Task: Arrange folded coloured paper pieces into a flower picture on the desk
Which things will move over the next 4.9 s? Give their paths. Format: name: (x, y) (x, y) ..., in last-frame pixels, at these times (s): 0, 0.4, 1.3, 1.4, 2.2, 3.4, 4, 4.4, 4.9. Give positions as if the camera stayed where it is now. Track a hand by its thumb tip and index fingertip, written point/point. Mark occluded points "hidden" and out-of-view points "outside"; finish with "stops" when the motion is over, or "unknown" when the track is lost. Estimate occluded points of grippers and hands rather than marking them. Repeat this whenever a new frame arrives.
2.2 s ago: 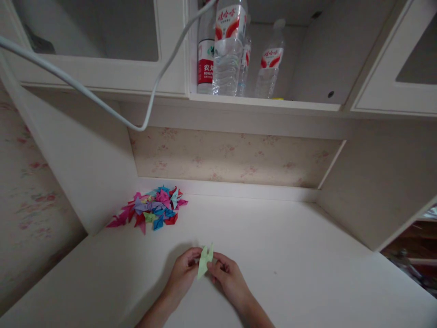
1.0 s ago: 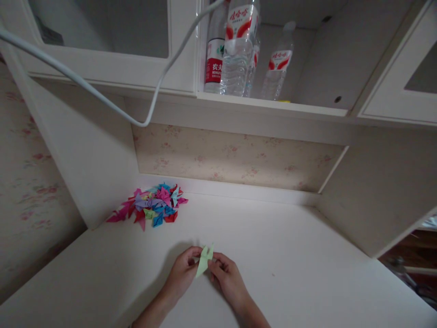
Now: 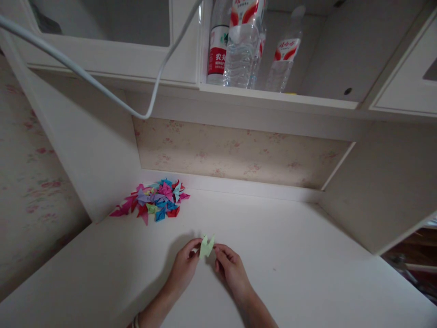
pale green paper crane: (206, 246) (210, 248) (208, 252) (208, 251) (213, 255) (225, 207) (236, 197) stops
left hand: (204, 251)/(208, 242) (207, 254)/(207, 243) (205, 257)/(208, 246) (205, 256)/(207, 246) (207, 253)/(207, 248) (223, 204)/(223, 206) (234, 194)/(232, 195) (236, 196)/(233, 198) (236, 198)/(234, 200)
right hand: (215, 248)/(209, 250) (224, 244)/(217, 245) (222, 249)/(216, 251) (221, 249)/(216, 251) (220, 248)/(217, 253) (221, 245)/(218, 250) (214, 259)/(207, 262) (214, 264)/(208, 266) (213, 267)/(208, 271)

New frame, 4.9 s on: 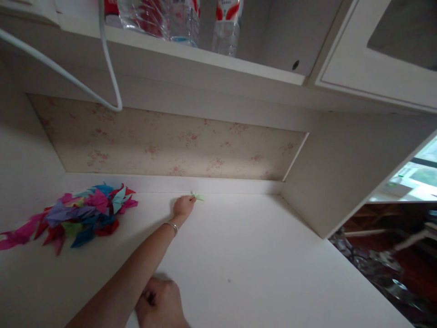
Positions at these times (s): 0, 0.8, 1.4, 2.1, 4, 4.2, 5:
yellow-green paper crane: (72, 229) (72, 229) (72, 229) (72, 229) (51, 239) (100, 238) (149, 268)
left hand: (196, 199)/(195, 200) (147, 255)/(150, 253) (117, 275)/(126, 271) (114, 284)/(119, 288) unknown
right hand: (144, 303)/(133, 312) (143, 298)/(130, 307) (139, 288)/(136, 297) (138, 287)/(136, 296) (52, 244)/(43, 245) (98, 246)/(98, 240) (150, 274)/(155, 264)

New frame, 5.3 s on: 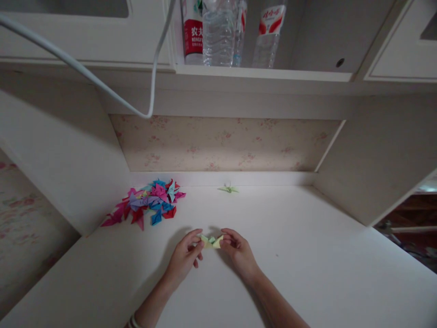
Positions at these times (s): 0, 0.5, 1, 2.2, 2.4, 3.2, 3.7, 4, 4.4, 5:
left hand: (204, 241)/(202, 231) (204, 241)/(203, 237) (205, 242)/(204, 240) (206, 243)/(205, 244) (205, 242)/(205, 239) (207, 245)/(206, 246) (205, 244)/(205, 243) stops
right hand: (221, 241)/(220, 234) (222, 238)/(220, 236) (222, 236)/(221, 234) (223, 237)/(222, 235) (223, 237)/(221, 235) (222, 237)/(218, 240) (219, 237)/(216, 243) (221, 237)/(218, 246) (223, 235)/(219, 241) (223, 234)/(218, 240)

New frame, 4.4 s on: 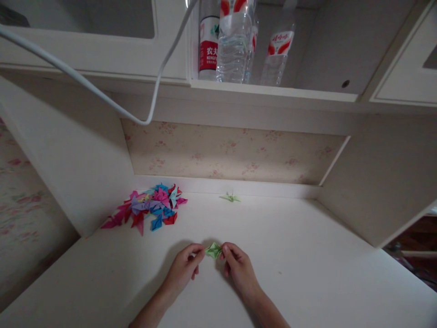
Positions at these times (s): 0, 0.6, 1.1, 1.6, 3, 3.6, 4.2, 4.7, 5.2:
yellow-green paper crane: (214, 251) (214, 249) (216, 251) (230, 214) (234, 212) stops
left hand: (205, 251)/(205, 249) (206, 253)/(206, 251) (210, 255)/(210, 250) (226, 214)/(226, 212) (231, 211)/(229, 206) (206, 247)/(203, 246) (209, 258)/(204, 270) stops
right hand: (225, 247)/(220, 253) (224, 246)/(219, 252) (228, 243)/(223, 252) (240, 236)/(234, 240) (229, 239)/(223, 246) (228, 242)/(223, 248) stops

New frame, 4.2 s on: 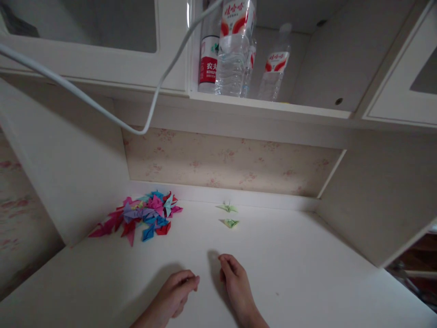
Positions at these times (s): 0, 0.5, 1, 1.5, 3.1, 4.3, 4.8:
red paper crane: (163, 230) (163, 230) (163, 230) (163, 230) (159, 231) (229, 233) (231, 233)
left hand: (201, 275)/(194, 289) (200, 274)/(193, 287) (198, 276)/(194, 288) (197, 275)/(193, 286) (183, 264)/(179, 274) stops
right hand: (221, 257)/(217, 262) (220, 259)/(216, 265) (220, 259)/(216, 266) (220, 262)/(216, 266) (163, 228)/(164, 232) (236, 231)/(234, 230) (242, 229)/(241, 228)

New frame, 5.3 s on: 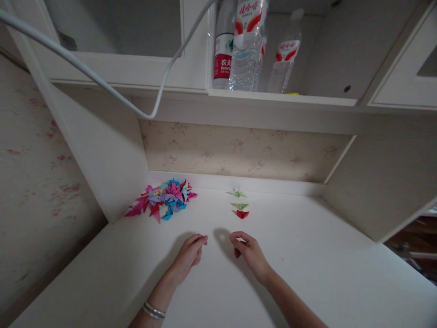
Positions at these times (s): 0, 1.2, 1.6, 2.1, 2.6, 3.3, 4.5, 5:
blue paper crane: (167, 215) (167, 215) (172, 215) (241, 226) (247, 225) (244, 222) stops
left hand: (208, 238)/(205, 244) (168, 217)/(166, 214) (171, 218)/(170, 219) (234, 225)/(237, 227) (242, 224)/(247, 224) (239, 221)/(244, 222) (233, 202)/(232, 200) unknown
right hand: (232, 237)/(230, 240) (226, 240)/(222, 248) (228, 239)/(223, 247) (223, 252)/(219, 260) (222, 256)/(217, 262) (223, 257)/(219, 263) (255, 207)/(252, 202) (254, 210)/(248, 204)

